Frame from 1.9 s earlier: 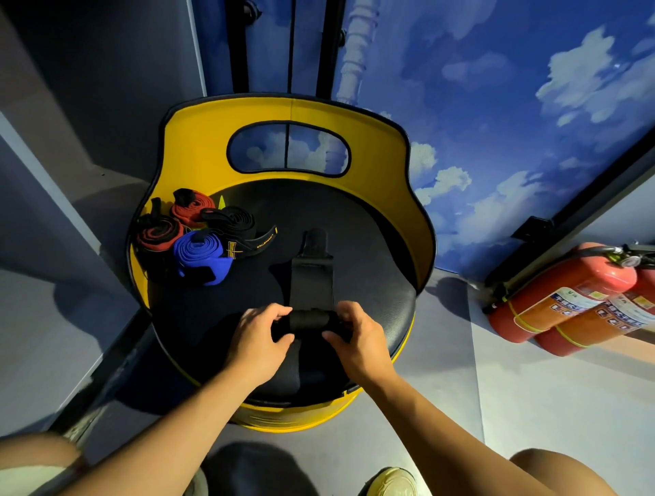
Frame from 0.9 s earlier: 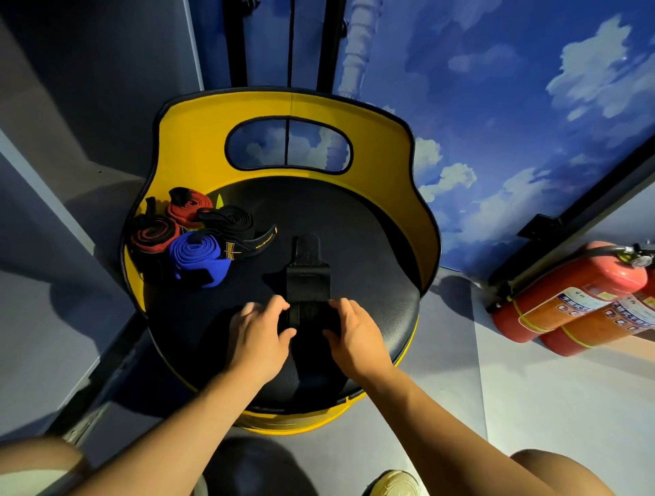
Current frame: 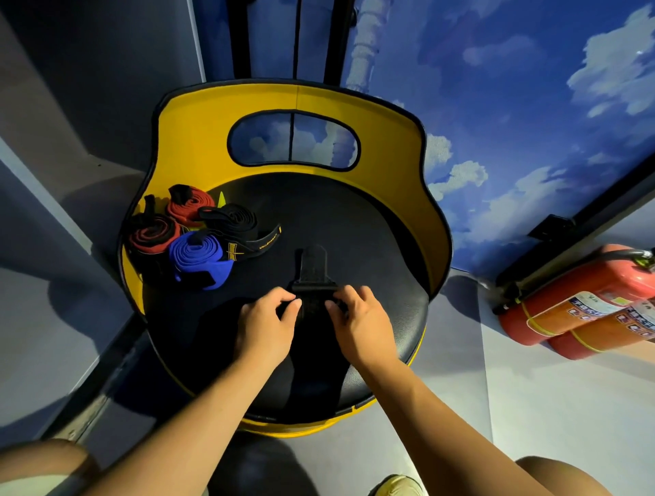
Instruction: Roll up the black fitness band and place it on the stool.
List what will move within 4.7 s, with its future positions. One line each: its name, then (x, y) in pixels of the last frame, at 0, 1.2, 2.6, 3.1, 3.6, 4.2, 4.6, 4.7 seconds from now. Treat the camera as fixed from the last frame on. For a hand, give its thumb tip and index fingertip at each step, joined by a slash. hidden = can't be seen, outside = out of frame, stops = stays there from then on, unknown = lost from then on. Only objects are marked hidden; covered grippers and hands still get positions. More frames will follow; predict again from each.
black fitness band: (312, 304) (311, 310) (322, 244) (322, 243) (329, 267) (332, 273) (332, 285) (331, 284)
left hand: (296, 298)/(295, 297) (289, 307)/(286, 294) (300, 259)/(293, 224) (307, 255)/(303, 229) (316, 279)/(318, 252) (318, 281)/(320, 249) (319, 286)/(317, 259) (317, 281)/(314, 255)
right hand: (328, 301)/(337, 300) (327, 314)/(336, 304) (339, 257)/(353, 236) (344, 245)/(349, 227) (347, 229)/(349, 226) (353, 220)/(363, 232) (363, 209)/(368, 219) (364, 204)/(369, 219)

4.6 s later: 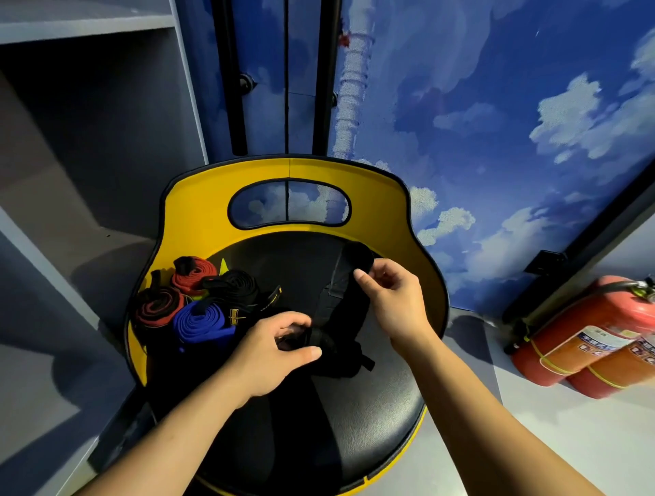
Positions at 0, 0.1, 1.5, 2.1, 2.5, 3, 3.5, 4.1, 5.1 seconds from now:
black fitness band: (332, 348) (330, 347) (300, 302) (321, 296) (326, 305) (327, 316) (325, 327) (298, 298) (313, 309)
left hand: (319, 350)/(315, 322) (317, 345)/(312, 318) (288, 302)/(298, 299) (294, 310)/(295, 286) (295, 319)/(292, 274) (309, 322)/(304, 297) (309, 330)/(304, 306) (284, 300)/(271, 282) (294, 307)/(307, 307)
right hand: (356, 271)/(361, 280) (355, 266)/(362, 279) (327, 302)/(347, 297) (351, 281)/(335, 295) (328, 302)/(327, 288) (333, 287)/(330, 291) (345, 273)/(339, 269) (320, 308)/(334, 300) (318, 308)/(330, 288)

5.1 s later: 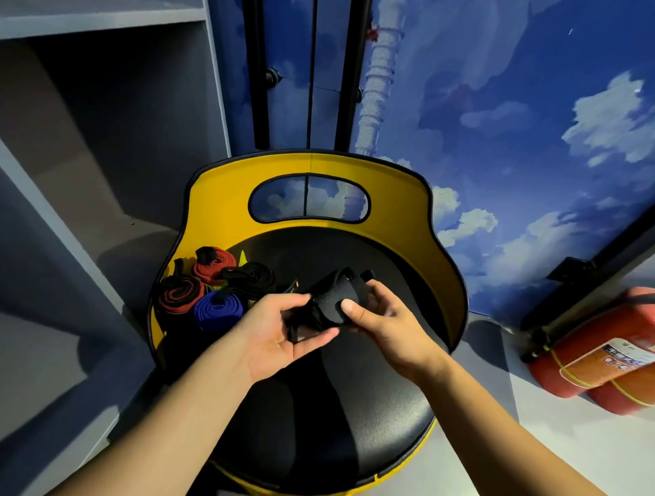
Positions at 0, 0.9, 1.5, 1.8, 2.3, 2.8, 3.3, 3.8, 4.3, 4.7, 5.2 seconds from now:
black fitness band: (332, 304) (337, 294) (339, 339) (337, 341) (332, 338) (313, 272) (279, 241) (278, 249) (276, 248) (269, 259) (269, 259)
left hand: (313, 301)/(325, 302) (329, 301)/(324, 282) (320, 353)/(316, 329) (328, 358)/(320, 331) (322, 354)/(313, 335) (306, 287)/(294, 264) (269, 244)/(262, 232) (267, 248)/(260, 236) (267, 245)/(261, 233) (270, 235)/(270, 230) (267, 273)/(274, 285)
right hand: (338, 303)/(348, 285) (339, 301)/(350, 282) (333, 366)/(345, 324) (336, 369)/(352, 338) (332, 363)/(346, 338) (315, 298)/(329, 267) (282, 259)/(292, 236) (281, 268)/(287, 246) (285, 263)/(294, 241) (299, 244)/(300, 238) (319, 281)/(318, 277)

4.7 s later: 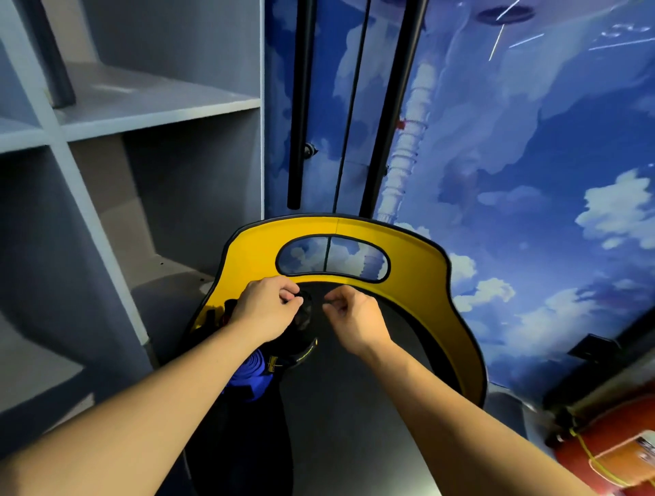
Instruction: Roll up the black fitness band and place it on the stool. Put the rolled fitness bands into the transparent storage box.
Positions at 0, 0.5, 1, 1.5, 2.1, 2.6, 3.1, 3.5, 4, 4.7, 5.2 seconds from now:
transparent storage box: hidden outside outside outside outside outside (187, 23) (378, 234) (368, 358) (353, 410) (353, 412)
left hand: (300, 296)/(299, 291) (311, 351)/(315, 363) (17, 269)/(17, 213) outside outside unknown
right hand: (325, 306)/(326, 300) (354, 361)/(352, 354) (97, 280)/(134, 222) outside outside outside (307, 16)/(381, 26) (478, 285)/(503, 269) (451, 375)/(457, 365) (419, 414)/(422, 412) (417, 411)/(431, 401)

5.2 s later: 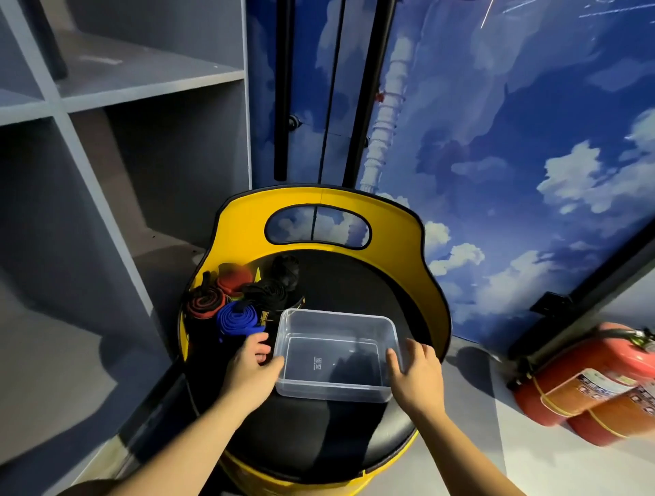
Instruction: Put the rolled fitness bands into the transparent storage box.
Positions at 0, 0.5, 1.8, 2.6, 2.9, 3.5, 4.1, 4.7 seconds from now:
rolled blue fitness band: (238, 321) (238, 321) (294, 310) (301, 333) (300, 331) (298, 326) (298, 326) (272, 334)
left hand: (282, 357)/(270, 335) (216, 339)/(211, 324) (273, 322)/(276, 300) (287, 349)/(281, 320) (295, 349)/(284, 322) (295, 343)/(281, 333) (294, 344)/(279, 331) (240, 323)/(232, 316)
right hand: (389, 350)/(401, 344) (264, 340)/(273, 318) (291, 332)/(314, 301) (312, 349)/(319, 327) (314, 356)/(323, 335) (303, 352)/(320, 333) (306, 352)/(320, 330) (276, 333)/(278, 321)

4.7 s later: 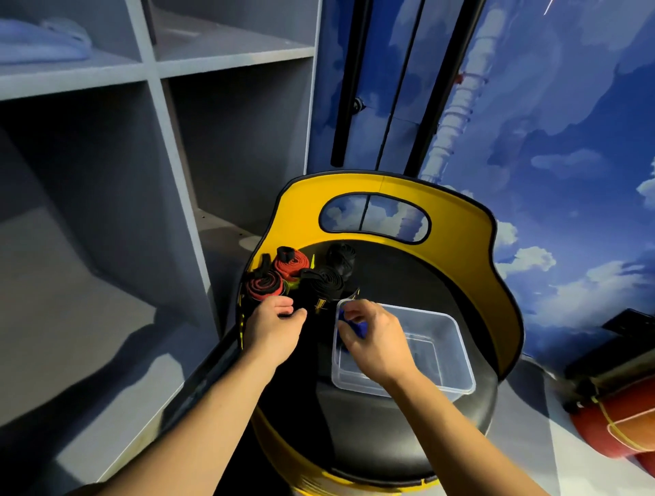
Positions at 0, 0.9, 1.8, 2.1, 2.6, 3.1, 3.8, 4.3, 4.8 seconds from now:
rolled blue fitness band: (355, 326) (355, 326) (355, 326) (355, 326) (370, 325) (382, 325) (375, 324) (373, 327) (375, 333)
rolled black and red striped band: (264, 287) (263, 288) (271, 302) (311, 281) (426, 307) (422, 334) (398, 325) stops
left hand: (302, 309)/(293, 301) (262, 294)/(260, 293) (243, 294)/(243, 303) (275, 280)/(283, 273) (404, 319)/(401, 296) (390, 332)/(389, 306) (393, 340)/(376, 290) (390, 341)/(379, 296) (390, 337)/(380, 290)
right hand: (340, 323)/(342, 311) (262, 305)/(276, 280) (256, 325)/(280, 292) (295, 307)/(320, 265) (413, 333)/(437, 290) (418, 356)/(430, 313) (402, 349)/(410, 308) (403, 352)/(411, 320) (402, 350)/(412, 320)

